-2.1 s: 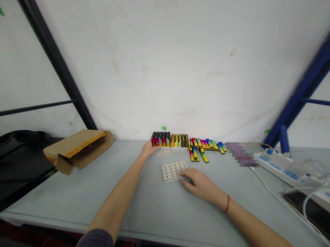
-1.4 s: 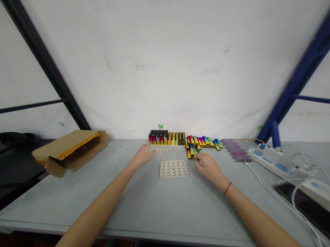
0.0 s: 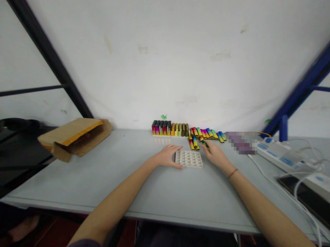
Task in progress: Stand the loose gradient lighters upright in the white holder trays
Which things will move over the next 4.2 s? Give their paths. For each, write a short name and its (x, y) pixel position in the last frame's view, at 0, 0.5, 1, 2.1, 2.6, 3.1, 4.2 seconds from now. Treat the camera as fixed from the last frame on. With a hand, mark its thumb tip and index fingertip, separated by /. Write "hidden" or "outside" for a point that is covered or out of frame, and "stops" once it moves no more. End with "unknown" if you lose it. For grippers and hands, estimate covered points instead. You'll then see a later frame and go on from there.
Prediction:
green gradient lighter: (205, 145) (207, 147) (209, 149) (210, 147) (198, 143) (185, 150) (184, 149)
right hand: (202, 146)/(201, 144) (203, 141)/(204, 152) (209, 142)/(208, 152) (211, 140)/(208, 148) (201, 144)/(200, 141) (189, 151)/(186, 146) (198, 146)/(199, 147)

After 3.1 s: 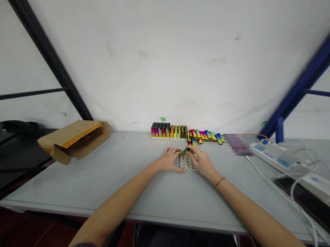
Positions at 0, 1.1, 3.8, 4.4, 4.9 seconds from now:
blue gradient lighter: (194, 143) (196, 144) (211, 148) (208, 146) (206, 144)
right hand: (189, 153)/(185, 148) (198, 148)/(198, 148) (213, 142)/(209, 150) unknown

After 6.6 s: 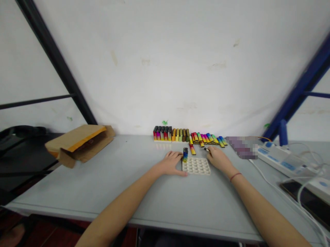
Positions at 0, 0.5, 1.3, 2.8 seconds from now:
silver-gold gradient lighter: (207, 150) (210, 150) (214, 151) (187, 161)
right hand: (209, 153)/(207, 153) (213, 142)/(212, 154) (215, 145)/(214, 154) (191, 159)/(188, 154)

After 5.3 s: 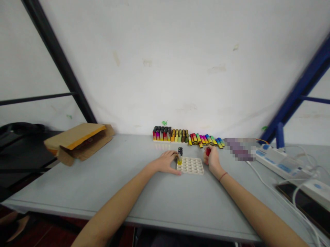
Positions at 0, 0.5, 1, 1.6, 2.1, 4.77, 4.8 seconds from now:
red gradient lighter: (208, 152) (208, 151) (205, 150) (181, 159) stops
right hand: (208, 146)/(207, 151) (209, 146)/(208, 151) (206, 144)/(206, 149) (184, 159)/(182, 157) (193, 146)/(189, 143) unknown

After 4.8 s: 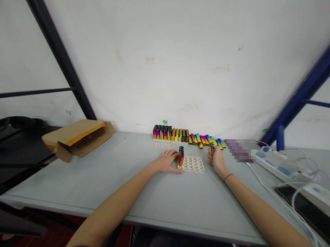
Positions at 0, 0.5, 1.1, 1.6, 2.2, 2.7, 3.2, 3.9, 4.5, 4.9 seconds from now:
silver-gold gradient lighter: (212, 150) (214, 150) (199, 150) (183, 164) stops
blue gradient lighter: (223, 143) (223, 143) (223, 143) (223, 143) (223, 146) (223, 148) (204, 149) (207, 149) (210, 152) (211, 147)
blue gradient lighter: (220, 144) (220, 144) (220, 144) (220, 144) (218, 142) (220, 149) (201, 151) stops
right hand: (214, 143)/(210, 152) (213, 145)/(211, 152) (197, 152)/(195, 150) (184, 165)/(181, 161) (217, 147)/(216, 141) (220, 155)/(221, 157) (203, 157)/(203, 159) (204, 151)/(206, 152) (208, 153)/(209, 150) (210, 149)/(208, 146)

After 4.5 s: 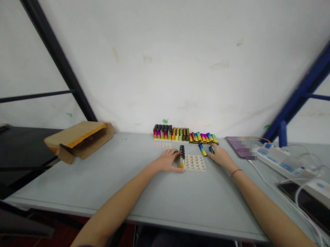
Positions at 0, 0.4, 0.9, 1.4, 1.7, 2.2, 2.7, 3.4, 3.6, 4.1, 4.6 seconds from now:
blue gradient lighter: (211, 150) (212, 145) (214, 147) (216, 149) (216, 149) (214, 149) (204, 151) (188, 154) stops
right hand: (209, 152)/(210, 148) (211, 147)/(209, 144) (213, 140)/(212, 147) (217, 143)/(215, 150) (218, 143)/(214, 149) (216, 144)/(213, 150) (205, 145)/(205, 146) (190, 154)/(187, 149) (195, 151)/(190, 145) (209, 151)/(205, 149) (204, 143)/(204, 148)

